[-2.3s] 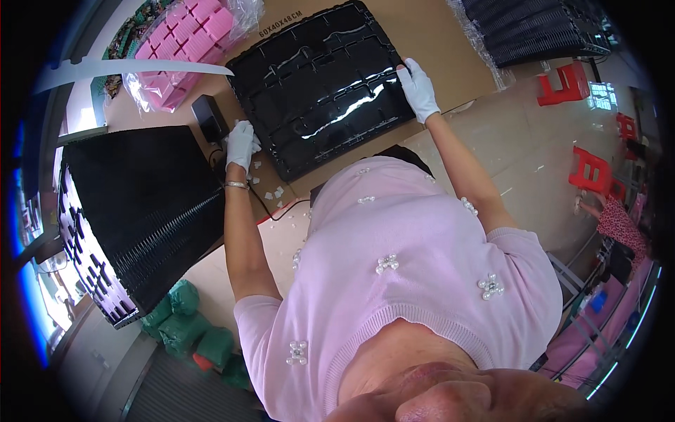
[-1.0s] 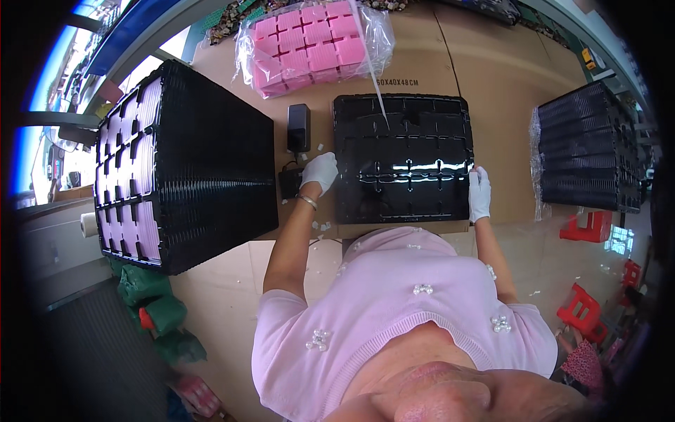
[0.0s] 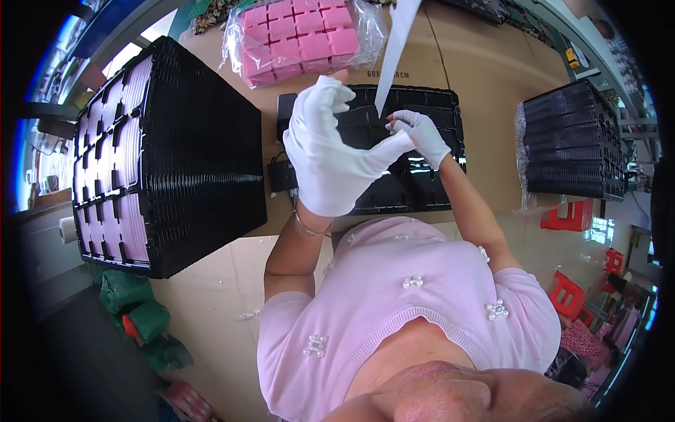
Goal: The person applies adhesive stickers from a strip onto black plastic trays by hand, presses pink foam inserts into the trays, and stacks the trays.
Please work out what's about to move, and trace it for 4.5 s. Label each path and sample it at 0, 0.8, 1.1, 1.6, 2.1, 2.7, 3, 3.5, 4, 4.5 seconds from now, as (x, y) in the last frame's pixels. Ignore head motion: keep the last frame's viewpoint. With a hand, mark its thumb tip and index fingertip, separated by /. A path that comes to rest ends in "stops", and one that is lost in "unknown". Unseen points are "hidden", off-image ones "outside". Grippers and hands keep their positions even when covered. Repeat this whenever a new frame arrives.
long white sticker strip: (401, 26) (392, 18) (384, 30) (379, 30) (257, 74) (274, 62) (270, 60) (280, 62) (275, 63) (283, 66)
small white adhesive sticker: hidden (413, 71) (414, 79) (416, 116) (349, 109) stops
left hand: (394, 122)/(344, 80) (402, 116)/(398, 114) (400, 114)/(397, 111) (378, 102)/(373, 104) (269, 97)/(275, 102) (276, 90)/(282, 96) (282, 90)/(282, 92) (288, 92)/(284, 91) stops
right hand: (392, 123)/(386, 120) (427, 90)/(425, 81) (425, 83)/(424, 76) (427, 117)/(437, 117) (355, 102)/(354, 105) (349, 99)/(349, 102) (349, 102)/(351, 102) (343, 106)/(353, 99) (345, 109)/(357, 100) (352, 102)/(353, 99)

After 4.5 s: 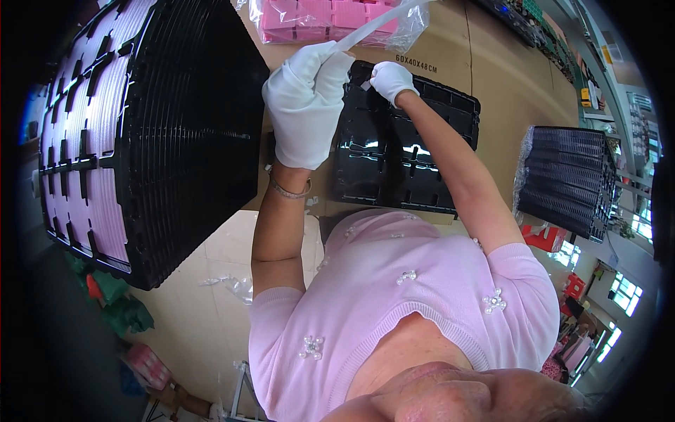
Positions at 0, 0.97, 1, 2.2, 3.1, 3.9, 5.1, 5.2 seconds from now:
long white sticker strip: (369, 27) (526, 83) (526, 83) (526, 83) (526, 83) (550, 42) outside outside
small white adhesive sticker: hidden hidden hidden hidden hidden (544, 101) (531, 117) (498, 109)
left hand: (350, 57)/(340, 51) (367, 133)/(365, 130) (368, 137)/(366, 135) (378, 142)/(374, 143) (297, 115)/(258, 97) (540, 101)/(532, 100) (494, 35)/(495, 30) (449, 3)/outside
right hand: (373, 81)/(375, 78) (377, 79)/(371, 74) (378, 78)/(372, 74) (373, 83)/(373, 81) (481, 256)/(484, 259) (539, 154)/(537, 140) (538, 120)/(534, 115) (505, 112)/(500, 112)

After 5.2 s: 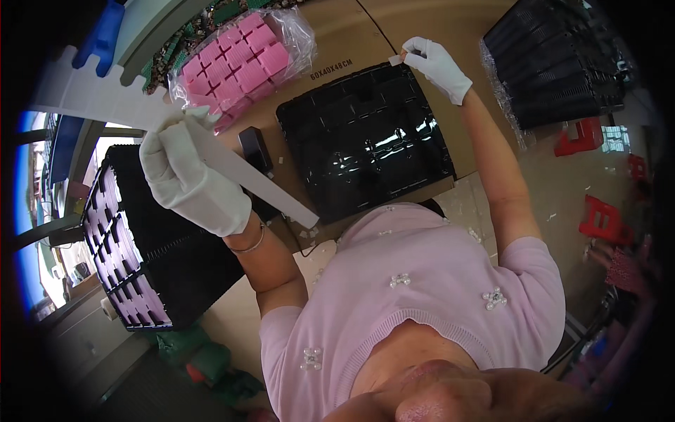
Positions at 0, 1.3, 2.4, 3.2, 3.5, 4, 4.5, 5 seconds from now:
long white sticker strip: (142, 109) (143, 123) (156, 115) (175, 100) (173, 61) (229, 38) (228, 41) (141, 113)
small white adhesive sticker: (395, 60) (401, 85) (402, 77) hidden hidden hidden hidden hidden
small white adhesive sticker: hidden hidden hidden hidden hidden hidden (287, 77) (427, 106)
left hand: (169, 129)/(168, 115) (169, 131)/(180, 115) (172, 129)/(178, 113) (195, 118)/(186, 113) (222, 85)/(216, 79) (295, 97)/(289, 97) (302, 105)/(293, 96) (175, 122)/(190, 110)
right hand: (406, 57)/(404, 59) (406, 81)/(407, 79) (405, 78)/(408, 78) (469, 130)/(473, 130) (508, 213)/(506, 209) (425, 107)/(423, 100) (309, 80)/(307, 74) (438, 109)/(438, 105)

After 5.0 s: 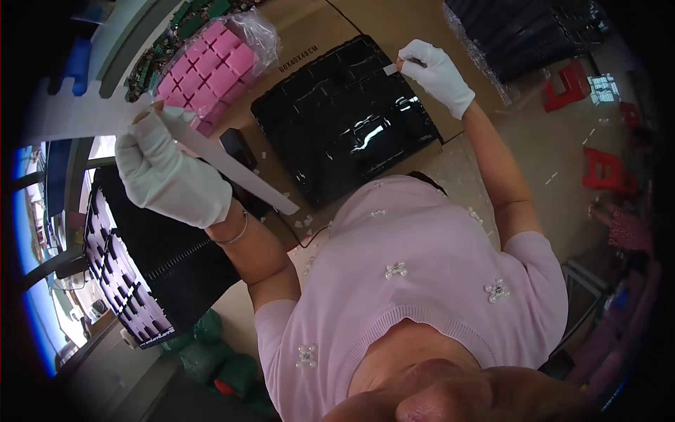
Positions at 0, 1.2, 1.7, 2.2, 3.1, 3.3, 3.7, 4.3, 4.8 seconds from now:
long white sticker strip: (111, 116) (140, 121) (141, 119) (148, 117) (149, 101) (152, 93) (163, 53) (165, 50) (156, 122)
small white adhesive sticker: (391, 69) (411, 98) (416, 124) (415, 125) hidden hidden hidden hidden hidden
small white adhesive sticker: hidden hidden hidden hidden hidden hidden hidden (202, 66) (289, 116)
left hand: (137, 116)/(151, 106) (159, 118)/(164, 117) (159, 118)/(165, 114) (154, 113)/(163, 112) (168, 99)/(177, 96) (180, 88)/(185, 88) (235, 79)/(232, 81) (239, 90)/(233, 91) (182, 131)/(174, 134)
right hand: (403, 69)/(402, 65) (419, 120)/(420, 118) (415, 122)/(422, 121) (416, 122)/(422, 125) (485, 160)/(485, 159) (491, 179)/(493, 173) (434, 105)/(433, 102) (217, 64)/(212, 56) (303, 111)/(303, 104)

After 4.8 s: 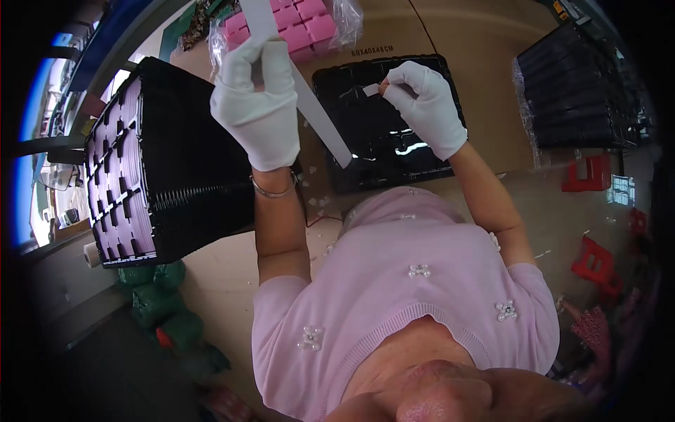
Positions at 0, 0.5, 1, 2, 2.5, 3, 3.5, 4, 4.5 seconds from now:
long white sticker strip: (260, 23) (261, 138) (267, 140) hidden hidden hidden (228, 25) (145, 105) (145, 105)
small white adhesive sticker: (371, 90) (351, 163) (350, 164) (352, 164) (351, 164) hidden hidden hidden hidden
left hand: (281, 47)/(271, 45) (230, 101)/(226, 100) (234, 95)/(232, 97) (254, 92)/(244, 94) (255, 90)/(244, 91) (258, 87)/(247, 88) (292, 111)/(289, 111) (304, 87)/(306, 94) (324, 33)/(320, 32)
right hand: (387, 91)/(389, 86) (357, 157)/(358, 157) (350, 163)/(357, 159) (351, 164)/(357, 156) (353, 162)/(358, 161) (359, 173)/(360, 172) (504, 211)/(503, 208) (495, 222)/(495, 228) (461, 84)/(461, 83)

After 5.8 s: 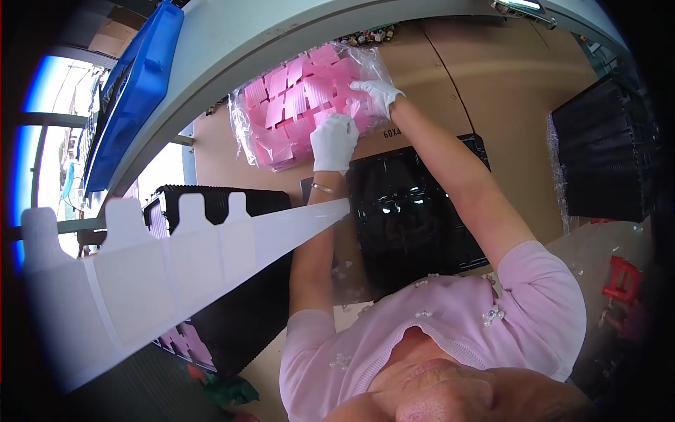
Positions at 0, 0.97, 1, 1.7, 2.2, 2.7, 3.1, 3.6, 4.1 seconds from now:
pink foam insert sheet: (306, 100) (428, 193) (428, 197) (427, 205) (427, 208) stops
left hand: (350, 123)/(347, 125) (379, 202)/(378, 203) (381, 208)/(380, 210) (379, 230)/(379, 235) (378, 230)/(380, 235) (384, 254)/(363, 237) (380, 254)/(356, 223) (388, 259)/(377, 216) (417, 253)/(410, 208)
right hand: (350, 85)/(355, 91) (485, 177)/(482, 176) (486, 183)/(483, 182) (484, 190)/(482, 196) (482, 189)/(480, 192) (485, 222)/(493, 198) (494, 228)/(496, 196) (490, 237)/(478, 200) (457, 248)/(447, 206)

